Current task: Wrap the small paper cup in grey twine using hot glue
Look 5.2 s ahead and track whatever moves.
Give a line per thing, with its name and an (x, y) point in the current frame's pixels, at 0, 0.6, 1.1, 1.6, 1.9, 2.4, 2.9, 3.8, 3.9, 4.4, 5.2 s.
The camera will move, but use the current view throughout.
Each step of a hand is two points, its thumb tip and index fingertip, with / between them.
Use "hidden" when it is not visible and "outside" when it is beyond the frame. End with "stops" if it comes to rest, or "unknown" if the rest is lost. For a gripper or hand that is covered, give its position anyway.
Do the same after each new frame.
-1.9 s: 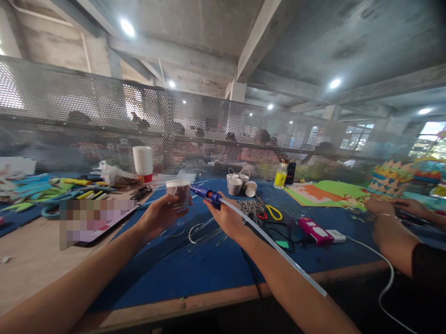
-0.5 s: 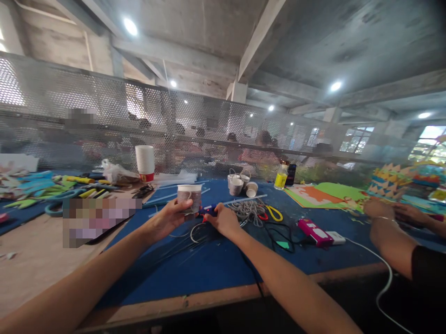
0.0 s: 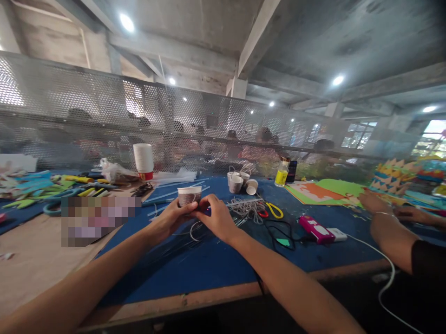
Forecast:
right hand: (194, 212)/(200, 207) (207, 200)/(207, 200) (211, 193)/(212, 197) (212, 192)/(213, 196) (211, 193)/(212, 197) (209, 195)/(210, 197) (206, 195)/(208, 199) (202, 197)/(205, 202) (200, 200)/(204, 203) (203, 199)/(207, 199) (199, 207)/(189, 203)

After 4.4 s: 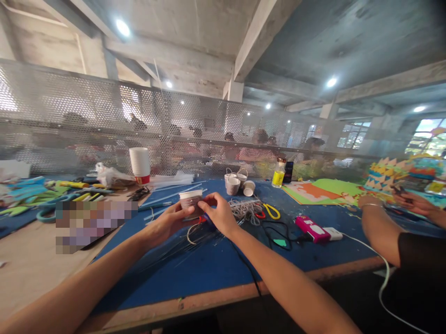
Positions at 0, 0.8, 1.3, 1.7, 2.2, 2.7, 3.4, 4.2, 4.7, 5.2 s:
small paper cup wrapped in grey twine: (191, 202) (184, 199) (183, 199) (181, 196) (181, 196) (178, 196) stops
blue hot glue gun: (206, 219) (206, 219) (206, 219) (203, 215) (207, 194) (216, 180) (204, 192) (200, 197) stops
left hand: (195, 207)/(203, 199) (193, 205)/(197, 202) (189, 206)/(191, 199) (183, 204)/(189, 198) (182, 205)/(190, 195) (186, 204)/(189, 198) (184, 201)/(186, 195) (181, 199)/(186, 192) stops
right hand: (200, 202)/(204, 202) (196, 210)/(186, 206) (208, 202)/(207, 201) (202, 220)/(214, 223) (212, 202)/(218, 199) (216, 193)/(219, 189) (202, 200)/(201, 201) (198, 205)/(201, 204) stops

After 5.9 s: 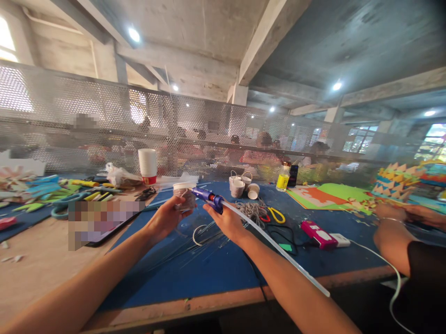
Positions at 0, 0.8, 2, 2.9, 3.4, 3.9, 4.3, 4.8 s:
left hand: (186, 198)/(192, 193) (183, 198)/(191, 191) (180, 197)/(189, 190) (179, 197)/(189, 191) (177, 196)/(189, 190) (177, 196)/(188, 190) (177, 197)/(190, 190) (180, 199)/(190, 193)

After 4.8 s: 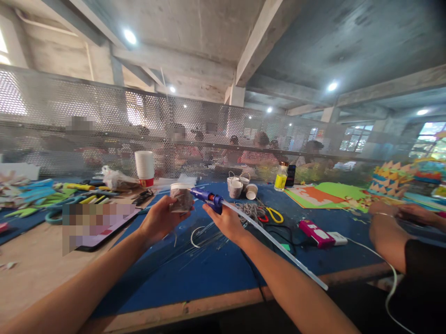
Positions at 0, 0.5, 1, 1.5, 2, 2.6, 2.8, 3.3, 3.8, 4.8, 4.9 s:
small paper cup wrapped in grey twine: (182, 197) (183, 198) (184, 198) (183, 198) (182, 197) (179, 195) (179, 195) (180, 195) (185, 198) (189, 204) (188, 204)
blue hot glue gun: (210, 199) (208, 199) (208, 200) (208, 200) (210, 198) (218, 191) (221, 190) (211, 202) (207, 213) (211, 218) (211, 218)
left hand: (178, 201)/(188, 195) (181, 203)/(188, 196) (182, 202)/(190, 197) (181, 202)/(189, 196) (180, 201)/(188, 194) (176, 199)/(185, 191) (176, 199)/(183, 191) (180, 199)/(188, 192) (188, 202)/(193, 198) (199, 210)/(201, 203) (199, 210)/(201, 203)
right hand: (204, 206)/(208, 205) (203, 208)/(206, 206) (203, 208)/(206, 207) (203, 207)/(207, 206) (204, 206)/(208, 205) (211, 197)/(214, 206) (215, 199)/(219, 201) (210, 207)/(211, 215) (204, 216)/(213, 219) (198, 216)/(200, 216) (199, 217)/(201, 216)

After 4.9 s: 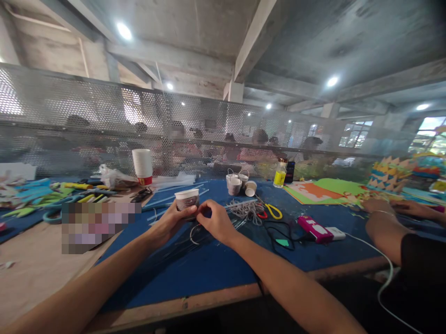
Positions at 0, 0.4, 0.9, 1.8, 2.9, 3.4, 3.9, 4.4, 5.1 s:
right hand: (198, 214)/(199, 213) (205, 204)/(204, 204) (208, 198)/(210, 199) (208, 197)/(210, 199) (208, 199)/(210, 201) (207, 200)/(209, 202) stops

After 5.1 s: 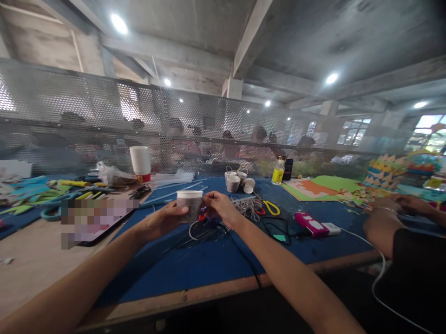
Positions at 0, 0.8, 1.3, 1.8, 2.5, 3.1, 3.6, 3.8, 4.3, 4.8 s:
small paper cup wrapped in grey twine: (190, 204) (186, 200) (183, 199) (183, 197) (181, 197) (180, 195) stops
blue hot glue gun: (206, 213) (206, 213) (206, 213) (206, 213) (203, 213) (215, 181) (210, 185) (204, 191) (203, 195) (203, 195)
left hand: (189, 208)/(202, 201) (191, 200)/(199, 198) (190, 198)/(193, 198) (193, 201)/(195, 201) (188, 201)/(190, 195) (185, 200)/(188, 192) stops
right hand: (202, 198)/(204, 200) (201, 199)/(201, 200) (195, 212)/(190, 210) (192, 215)/(186, 211) (204, 217)/(213, 219) (216, 192)/(219, 188) (210, 195)/(208, 192) (205, 201)/(201, 197) (202, 201)/(206, 198) (203, 201)/(207, 199)

